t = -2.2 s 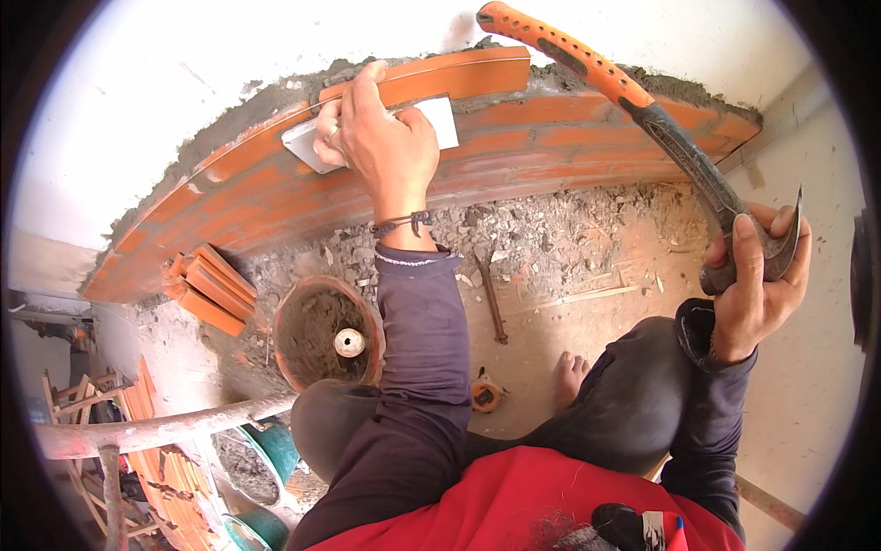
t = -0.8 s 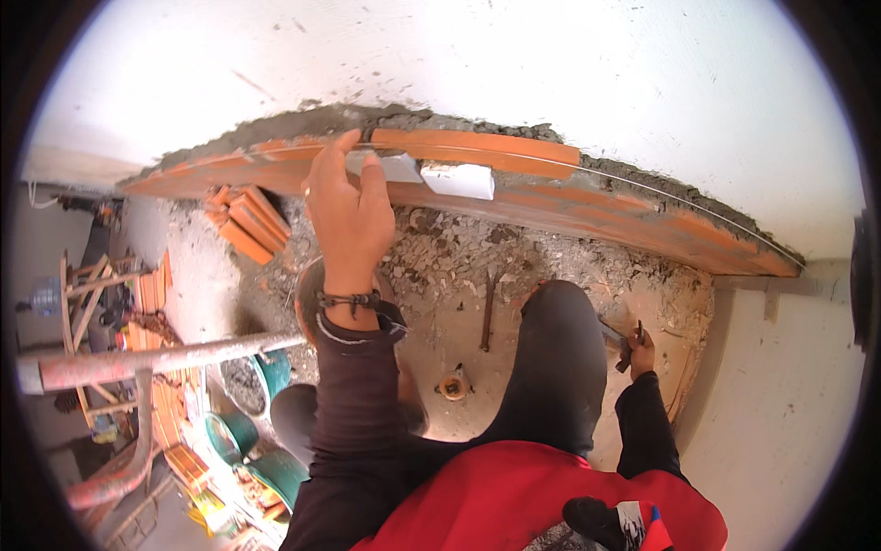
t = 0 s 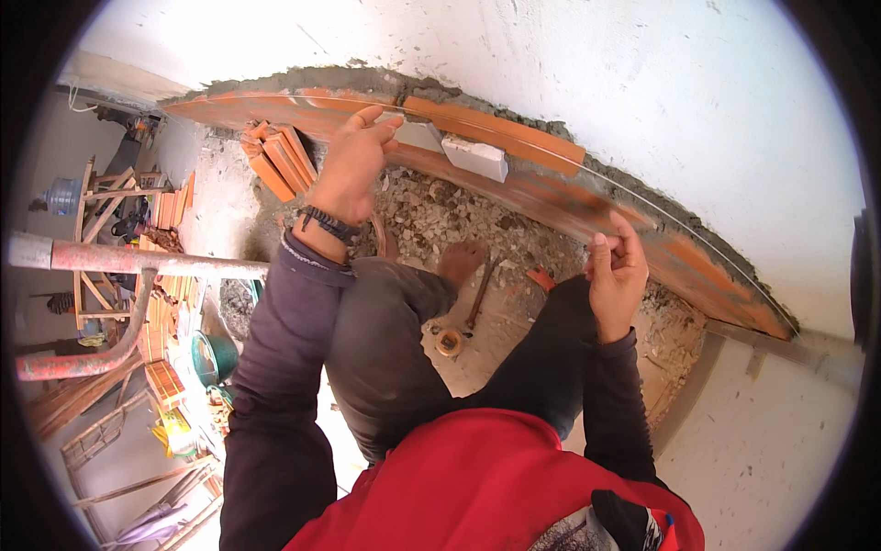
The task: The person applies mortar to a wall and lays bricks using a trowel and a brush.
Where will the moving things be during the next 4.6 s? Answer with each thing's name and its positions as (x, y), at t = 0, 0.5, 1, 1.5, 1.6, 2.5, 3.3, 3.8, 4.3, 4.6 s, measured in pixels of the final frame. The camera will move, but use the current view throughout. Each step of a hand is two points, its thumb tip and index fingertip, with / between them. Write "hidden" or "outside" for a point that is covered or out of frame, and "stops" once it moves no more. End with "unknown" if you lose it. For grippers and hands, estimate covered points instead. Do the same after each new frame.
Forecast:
wooden-handled steel trowel: (354, 270) (354, 270) (354, 270) (354, 270) (354, 270) (354, 270) (354, 270) (359, 284) (358, 277) (395, 262)
left hand: (387, 125)/(381, 109) (381, 111)/(385, 113) (379, 112)/(390, 113) (382, 115)/(390, 114) (384, 115)/(391, 116) (386, 116)/(390, 118) (300, 338)/(292, 308) (442, 382)/(444, 351) (409, 447)/(428, 413) (403, 431)/(420, 411)
right hand: (601, 237)/(610, 217) (578, 190)/(591, 172) (574, 184)/(588, 172) (572, 180)/(588, 172) (572, 180)/(589, 172) (568, 235)/(573, 226) (412, 238)/(411, 231) (326, 275)/(348, 273) (420, 285)/(407, 268) (442, 292)/(435, 276)

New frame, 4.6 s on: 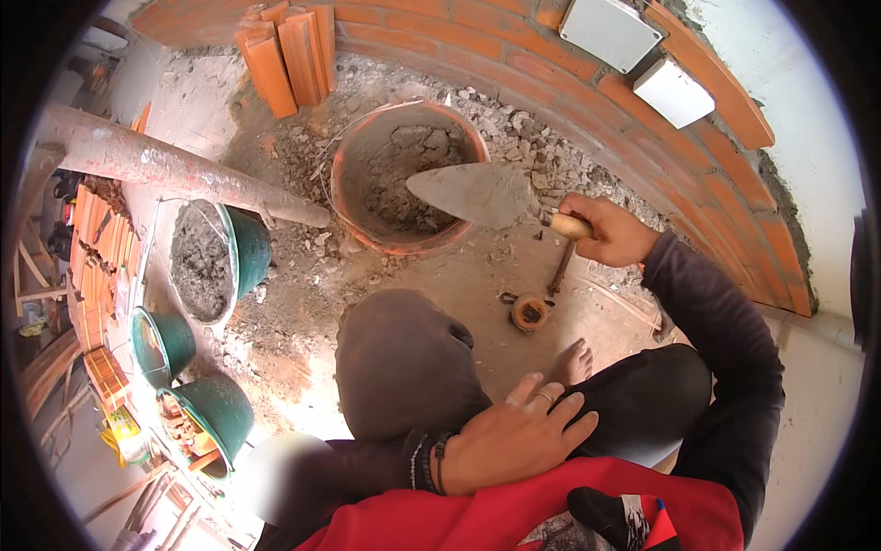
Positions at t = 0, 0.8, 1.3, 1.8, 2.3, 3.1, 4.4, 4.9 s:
wooden-handled steel trowel: (498, 198) (723, 128) (731, 120) (721, 101) (718, 102) (726, 119) (534, 172) (700, 132)
left hand: (562, 445)/(587, 410) (589, 451)/(608, 398) (585, 454)/(616, 404) (580, 450)/(613, 401) (581, 448)/(613, 401) (583, 445)/(616, 398) (587, 430)/(617, 399) (580, 445)/(613, 397)
right hand: (570, 244)/(559, 223) (696, 223)/(694, 225) (737, 191)/(745, 174) (726, 179)/(735, 162) (715, 177)/(725, 169) (720, 197)/(733, 188) (538, 220)/(560, 238) (723, 232)/(727, 213)

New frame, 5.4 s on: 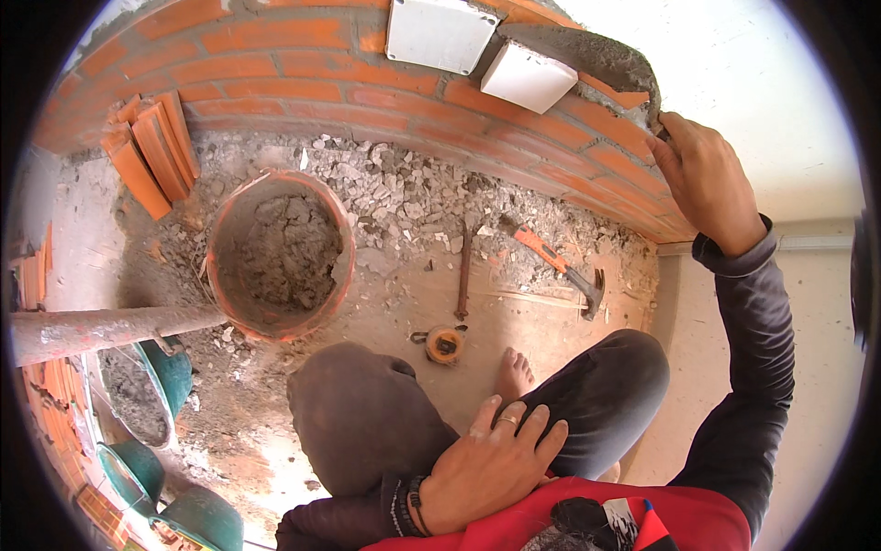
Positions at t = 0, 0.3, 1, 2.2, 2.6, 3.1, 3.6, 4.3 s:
wooden-handled steel trowel: (617, 66) (646, 88) (657, 88) (551, 176) (532, 156) (546, 148) (566, 162) (601, 186)
left hand: (543, 479)/(559, 422) (542, 482)/(555, 423) (542, 479)/(557, 420) (514, 451)/(520, 401) (515, 433)/(513, 382) (512, 433)/(510, 381) (516, 434)/(516, 383) (520, 441)/(521, 390)
right hand: (659, 143)/(669, 137) (687, 164)/(696, 158) (687, 173)/(697, 168) (586, 212)/(572, 228) (565, 185)/(550, 206) (580, 183)/(563, 197) (595, 204)/(584, 209) (616, 232)/(618, 231)

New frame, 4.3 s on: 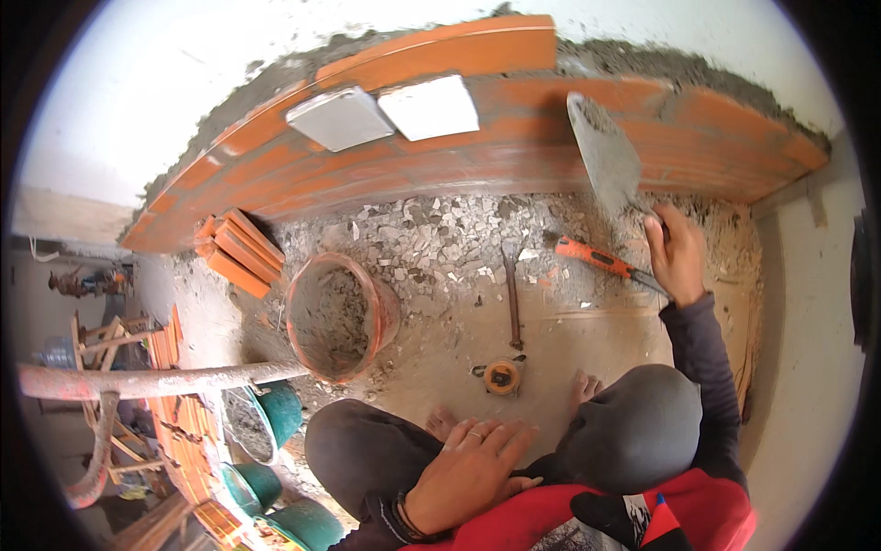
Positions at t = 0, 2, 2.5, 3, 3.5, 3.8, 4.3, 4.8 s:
wooden-handled steel trowel: (613, 168) (381, 269) (428, 305) (414, 303) (425, 273) (442, 250) (450, 273) (438, 313)
left hand: (529, 481)/(533, 428) (290, 323)/(312, 296) (297, 319)/(320, 290) (299, 327)/(320, 297) (303, 319)/(321, 293) (301, 317)/(320, 290) (304, 317)/(321, 291) (303, 324)/(320, 297)
right hand: (648, 218)/(655, 214) (408, 230)/(400, 227) (443, 254)/(439, 255) (446, 301)/(476, 312) (461, 277)/(485, 259) (476, 233)/(478, 221) (462, 232)/(460, 223) (472, 290)/(463, 280)

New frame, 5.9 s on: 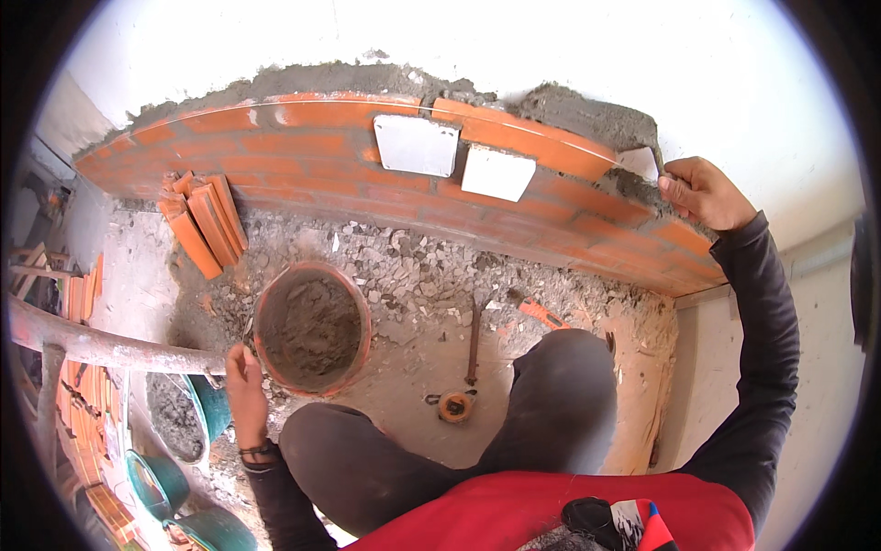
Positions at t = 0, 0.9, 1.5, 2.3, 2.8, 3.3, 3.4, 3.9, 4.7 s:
wooden-handled steel trowel: (617, 131) (646, 128) (657, 141) (663, 132) (661, 142) (659, 144) (648, 139) (589, 99) (583, 81)
left hand: (248, 353)/(246, 345) (572, 202)/(523, 143) unknown
right hand: (657, 178)/(676, 203) (691, 183)/(708, 195) (696, 191)/(714, 203) (698, 187)/(712, 195) (698, 194)/(714, 201) (675, 192)/(694, 195) (665, 187)/(685, 192) (635, 152)/(661, 163) (637, 137)/(663, 151)

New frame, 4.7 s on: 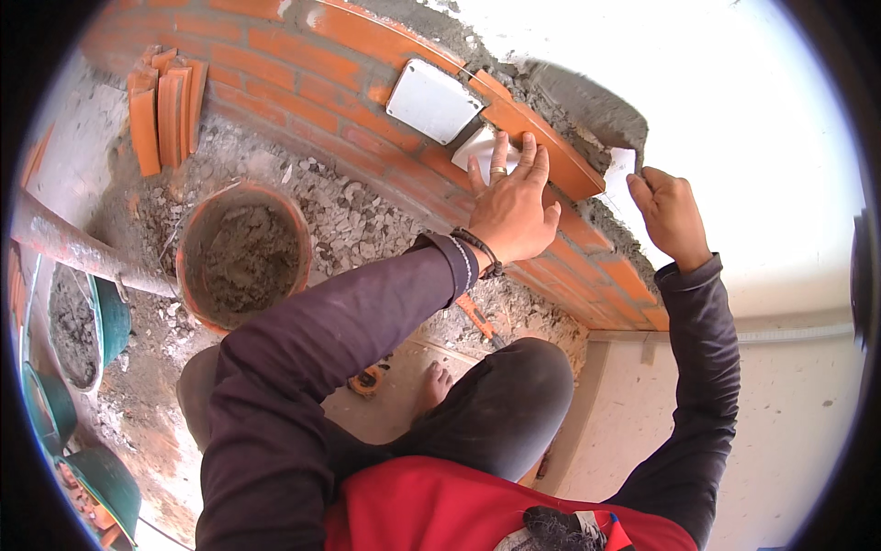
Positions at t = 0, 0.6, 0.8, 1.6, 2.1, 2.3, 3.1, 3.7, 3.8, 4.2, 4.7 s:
wooden-handled steel trowel: (606, 116) (592, 118) (588, 121) (564, 88) (565, 84) (573, 77) (572, 84) (601, 100) (609, 92) (600, 111) (593, 119)
right hand: (632, 179)/(647, 199) (621, 184)/(637, 201) (613, 182)/(631, 199) (591, 147)/(612, 167) (602, 130)/(621, 157) (610, 132)/(627, 160) (615, 126)/(633, 161) (650, 137)/(669, 160) (654, 142)/(671, 166) (642, 158)/(656, 182) (636, 165)/(650, 186)

